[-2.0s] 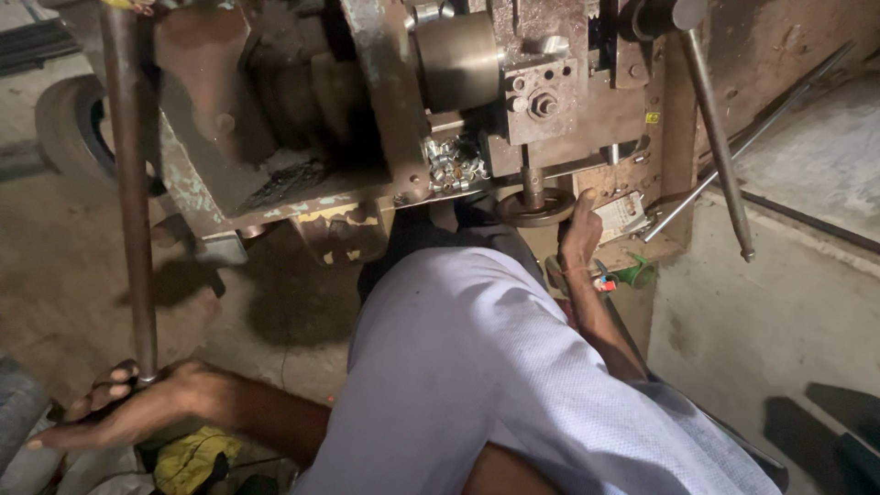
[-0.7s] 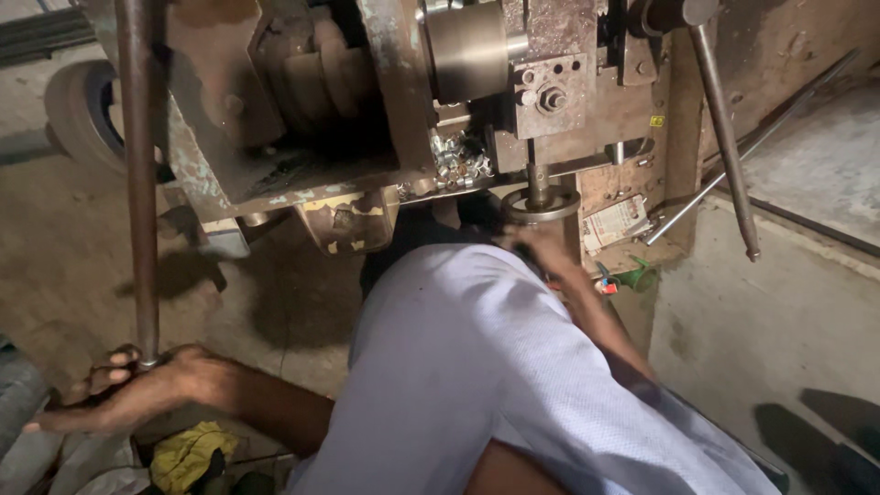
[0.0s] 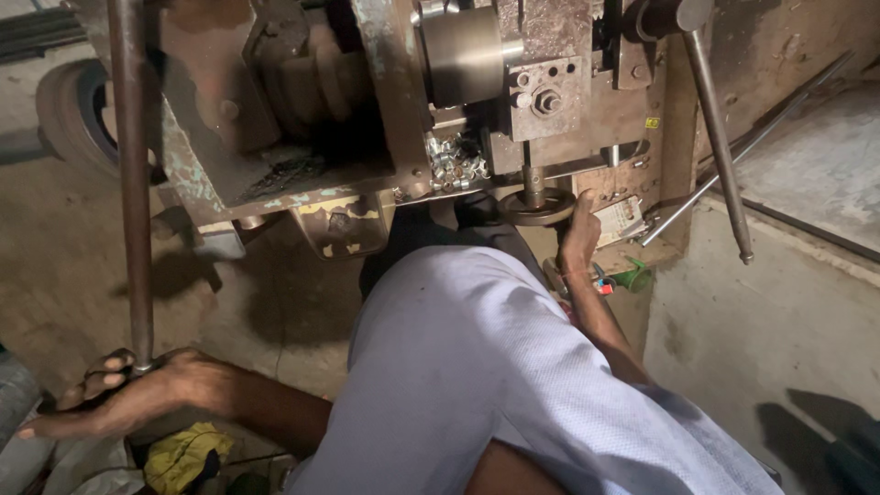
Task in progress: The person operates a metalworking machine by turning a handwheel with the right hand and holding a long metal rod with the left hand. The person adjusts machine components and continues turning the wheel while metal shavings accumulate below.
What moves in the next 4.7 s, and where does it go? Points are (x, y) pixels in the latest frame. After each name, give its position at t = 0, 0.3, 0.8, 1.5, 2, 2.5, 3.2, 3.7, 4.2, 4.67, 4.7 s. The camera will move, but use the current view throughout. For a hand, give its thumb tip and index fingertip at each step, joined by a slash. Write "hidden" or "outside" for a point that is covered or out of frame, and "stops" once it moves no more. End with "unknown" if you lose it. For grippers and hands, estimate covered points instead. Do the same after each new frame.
long rusty metal lever rod: (135, 187) (134, 192) (136, 189) (133, 183) (136, 177) (142, 173) (142, 167) (134, 165) stops
left hand: (44, 443)/(73, 384) (52, 441)/(0, 435) (52, 439)/(54, 385) (40, 437)/(89, 391) (40, 418)/(94, 386) (44, 416)/(98, 381) (72, 411)/(68, 382) (28, 407)/(89, 373) (37, 412)/(91, 371) stops
right hand: (591, 193)/(555, 204) (586, 194)/(561, 226) (557, 222)/(545, 229) (534, 224)/(528, 221) (576, 195)/(548, 217) (568, 203)/(544, 228) (503, 212)/(506, 204) (541, 211)/(535, 205) (586, 190)/(553, 193) (561, 194)/(537, 219) (549, 198)/(528, 222)

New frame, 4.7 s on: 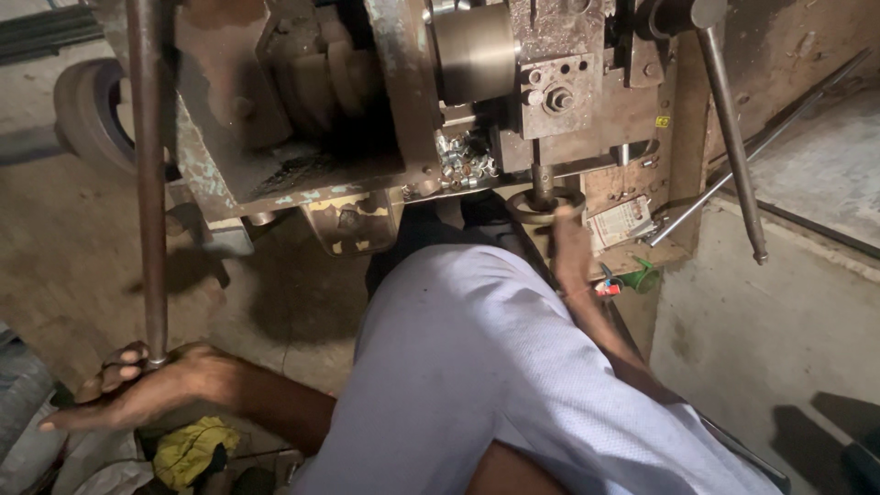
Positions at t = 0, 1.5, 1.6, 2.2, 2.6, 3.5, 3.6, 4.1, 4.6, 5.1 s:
left hand: (59, 426)/(112, 389) (65, 427)/(106, 383) (60, 426)/(109, 384) (60, 428)/(108, 387) (51, 427)/(100, 388) (47, 425)/(102, 381) (48, 422)/(98, 381) (51, 422)/(110, 384) (74, 431)/(92, 371) (73, 416)/(115, 375)
right hand: (563, 209)/(542, 233) (570, 203)/(550, 232) (593, 198)/(561, 211) (560, 210)/(546, 225) (563, 215)/(553, 225) (519, 215)/(523, 213) (517, 224)/(511, 234) (595, 198)/(570, 224) (509, 225)/(517, 228) (525, 233)/(516, 223)

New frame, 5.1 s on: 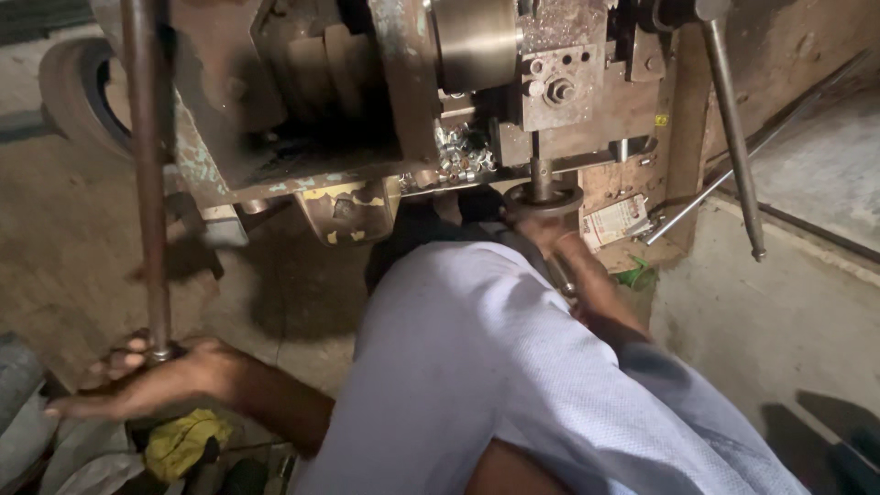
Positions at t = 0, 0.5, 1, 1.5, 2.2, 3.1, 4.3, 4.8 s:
left hand: (67, 417)/(109, 374) (48, 425)/(101, 385) (48, 430)/(102, 381) (46, 424)/(95, 381) (57, 426)/(113, 389) (41, 432)/(95, 393) (65, 424)/(53, 388) (31, 432)/(81, 384)
right hand: (523, 224)/(513, 213) (549, 222)/(539, 224) (591, 200)/(560, 217) (589, 203)/(560, 232) (515, 211)/(509, 205) (580, 205)/(550, 214) (513, 234)/(515, 224) (545, 226)/(537, 228)

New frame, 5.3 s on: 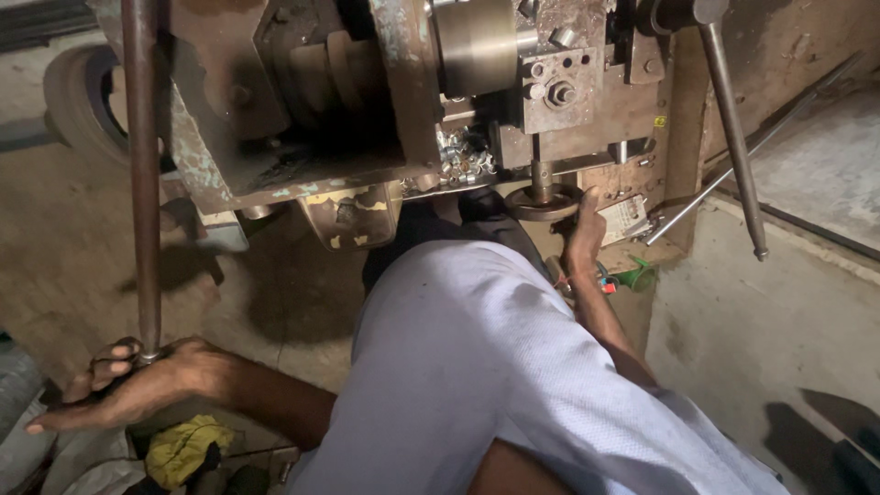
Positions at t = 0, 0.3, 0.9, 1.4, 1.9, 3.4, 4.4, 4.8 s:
left hand: (52, 427)/(104, 383) (57, 424)/(103, 379) (62, 423)/(113, 381) (69, 441)/(40, 412) (46, 436)/(99, 389) (71, 428)/(85, 390) (75, 423)/(46, 389) (62, 422)/(106, 375)
right hand: (596, 193)/(560, 196) (605, 185)/(573, 208) (576, 212)/(563, 222) (515, 202)/(524, 209) (509, 215)/(507, 231) (533, 200)/(525, 197) (606, 185)/(568, 196) (574, 200)/(547, 222)

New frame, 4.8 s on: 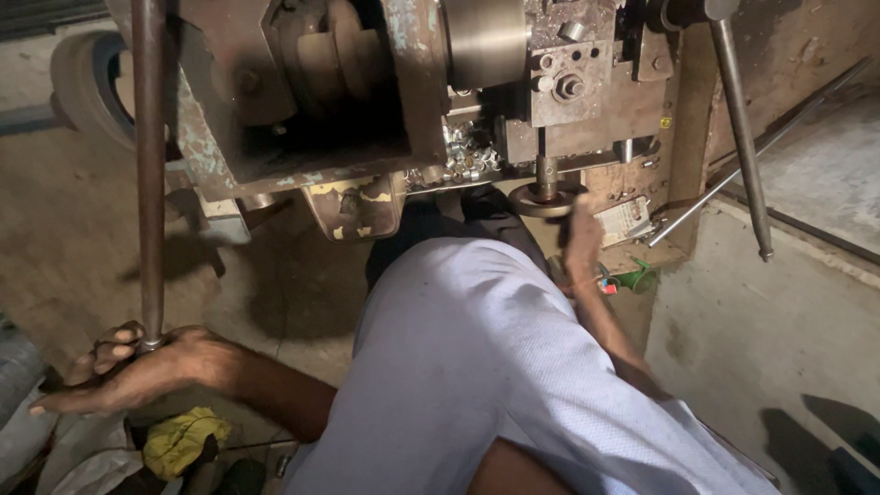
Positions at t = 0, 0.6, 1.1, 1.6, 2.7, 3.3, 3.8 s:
left hand: (62, 412)/(106, 366) (68, 412)/(70, 357) (50, 426)/(100, 377) (47, 420)/(102, 372) (82, 414)/(93, 372) (65, 409)/(107, 366) (62, 414)/(115, 372)
right hand: (576, 199)/(549, 221) (512, 218)/(510, 217) (559, 210)/(551, 210) (599, 187)/(565, 195) (522, 224)/(521, 234) (565, 218)/(562, 214) (604, 201)/(571, 203)

